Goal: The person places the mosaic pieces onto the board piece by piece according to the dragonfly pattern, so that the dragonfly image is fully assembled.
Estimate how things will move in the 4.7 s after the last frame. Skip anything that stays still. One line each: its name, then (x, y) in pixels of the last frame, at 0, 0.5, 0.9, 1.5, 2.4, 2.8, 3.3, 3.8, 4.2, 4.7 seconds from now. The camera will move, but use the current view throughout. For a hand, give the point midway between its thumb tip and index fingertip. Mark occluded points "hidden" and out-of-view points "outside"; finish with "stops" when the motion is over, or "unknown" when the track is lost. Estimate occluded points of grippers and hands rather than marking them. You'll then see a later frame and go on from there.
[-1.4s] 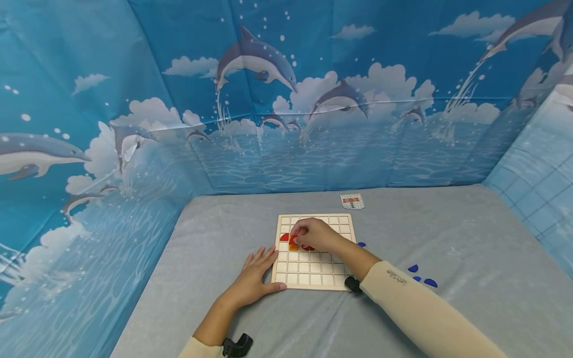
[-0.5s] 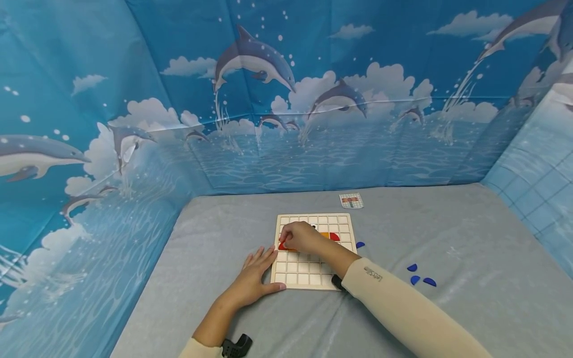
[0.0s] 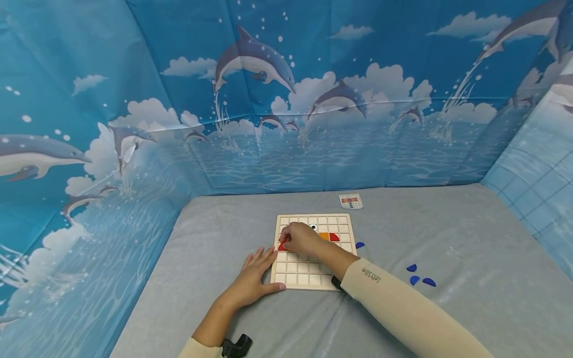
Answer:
blue semicircle mosaic piece: hidden hidden hidden (382, 280) (382, 280) (381, 281) (382, 278) (370, 265) (348, 261) (325, 257)
right hand: (292, 246) (292, 246) (298, 236) (341, 239) (386, 275) (389, 280) (390, 277) (375, 266) (354, 263) (332, 259)

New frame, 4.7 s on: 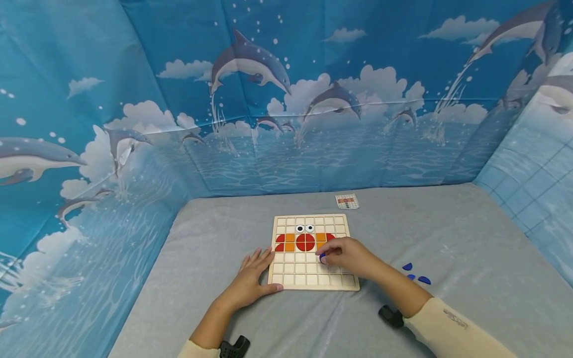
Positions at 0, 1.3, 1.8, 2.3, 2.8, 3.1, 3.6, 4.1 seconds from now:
blue semicircle mosaic piece: (322, 257) (302, 257) stops
right hand: (329, 258) (311, 255) (310, 256) (310, 255) (328, 236) (342, 229) (361, 234) (365, 241)

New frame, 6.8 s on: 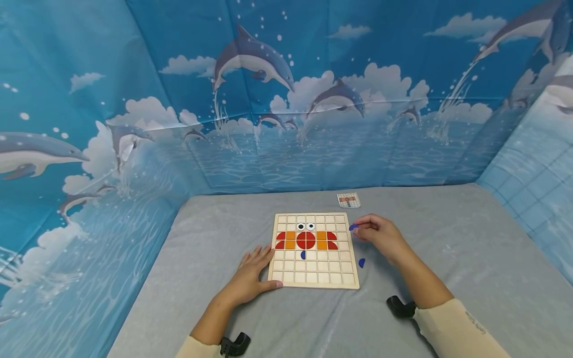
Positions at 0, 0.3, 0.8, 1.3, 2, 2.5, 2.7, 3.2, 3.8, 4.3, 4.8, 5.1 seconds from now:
blue semicircle mosaic piece: (354, 227) (344, 234) (326, 243) (317, 250) (311, 253) stops
right hand: (363, 226) (353, 232) (332, 241) (327, 250) (322, 251) (320, 253) (319, 253) (319, 250) (340, 234) (361, 249) (370, 264) (369, 265)

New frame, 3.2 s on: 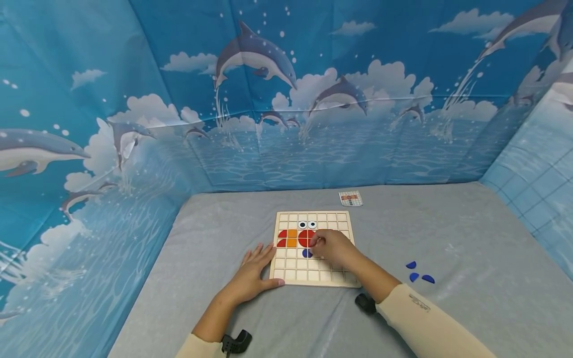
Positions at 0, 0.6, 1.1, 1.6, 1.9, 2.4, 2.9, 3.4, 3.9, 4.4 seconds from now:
blue semicircle mosaic piece: (363, 261) (363, 261) (363, 261) (363, 261) (363, 261) (364, 260) (349, 254) (325, 258) (308, 263) (305, 264)
right hand: (321, 249) (342, 233) (363, 248) (372, 263) (371, 264) (372, 264) (359, 257) (335, 261) (319, 264) (314, 266)

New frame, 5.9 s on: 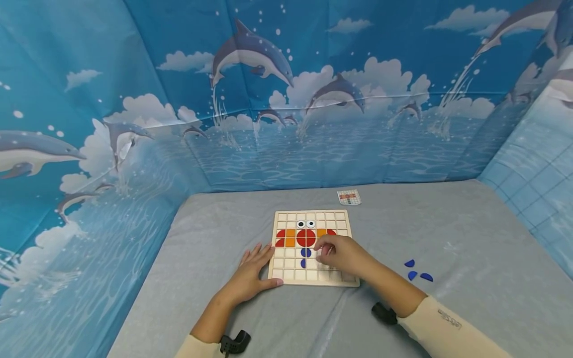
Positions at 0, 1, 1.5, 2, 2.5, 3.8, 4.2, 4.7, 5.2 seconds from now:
blue semicircle mosaic piece: (426, 276) (426, 277) (426, 277) (426, 277) (424, 274) (346, 263) (328, 263) (313, 263) (309, 263)
right hand: (326, 256) (408, 260) (432, 274) (432, 278) (432, 276) (353, 265) (335, 261) (323, 259) (320, 260)

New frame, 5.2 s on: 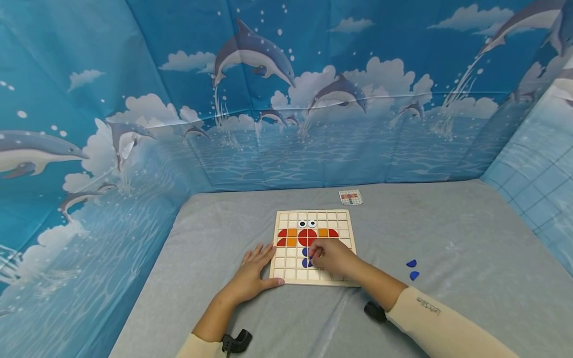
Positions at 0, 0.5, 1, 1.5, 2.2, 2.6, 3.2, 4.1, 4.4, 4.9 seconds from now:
blue semicircle mosaic piece: (412, 264) (412, 264) (412, 264) (412, 264) (412, 264) (412, 264) (411, 263) (405, 252) (396, 251) (365, 254)
right hand: (322, 260) (320, 261) (324, 255) (351, 241) (405, 238) (421, 249) (420, 262) (413, 254) (399, 250) (369, 255)

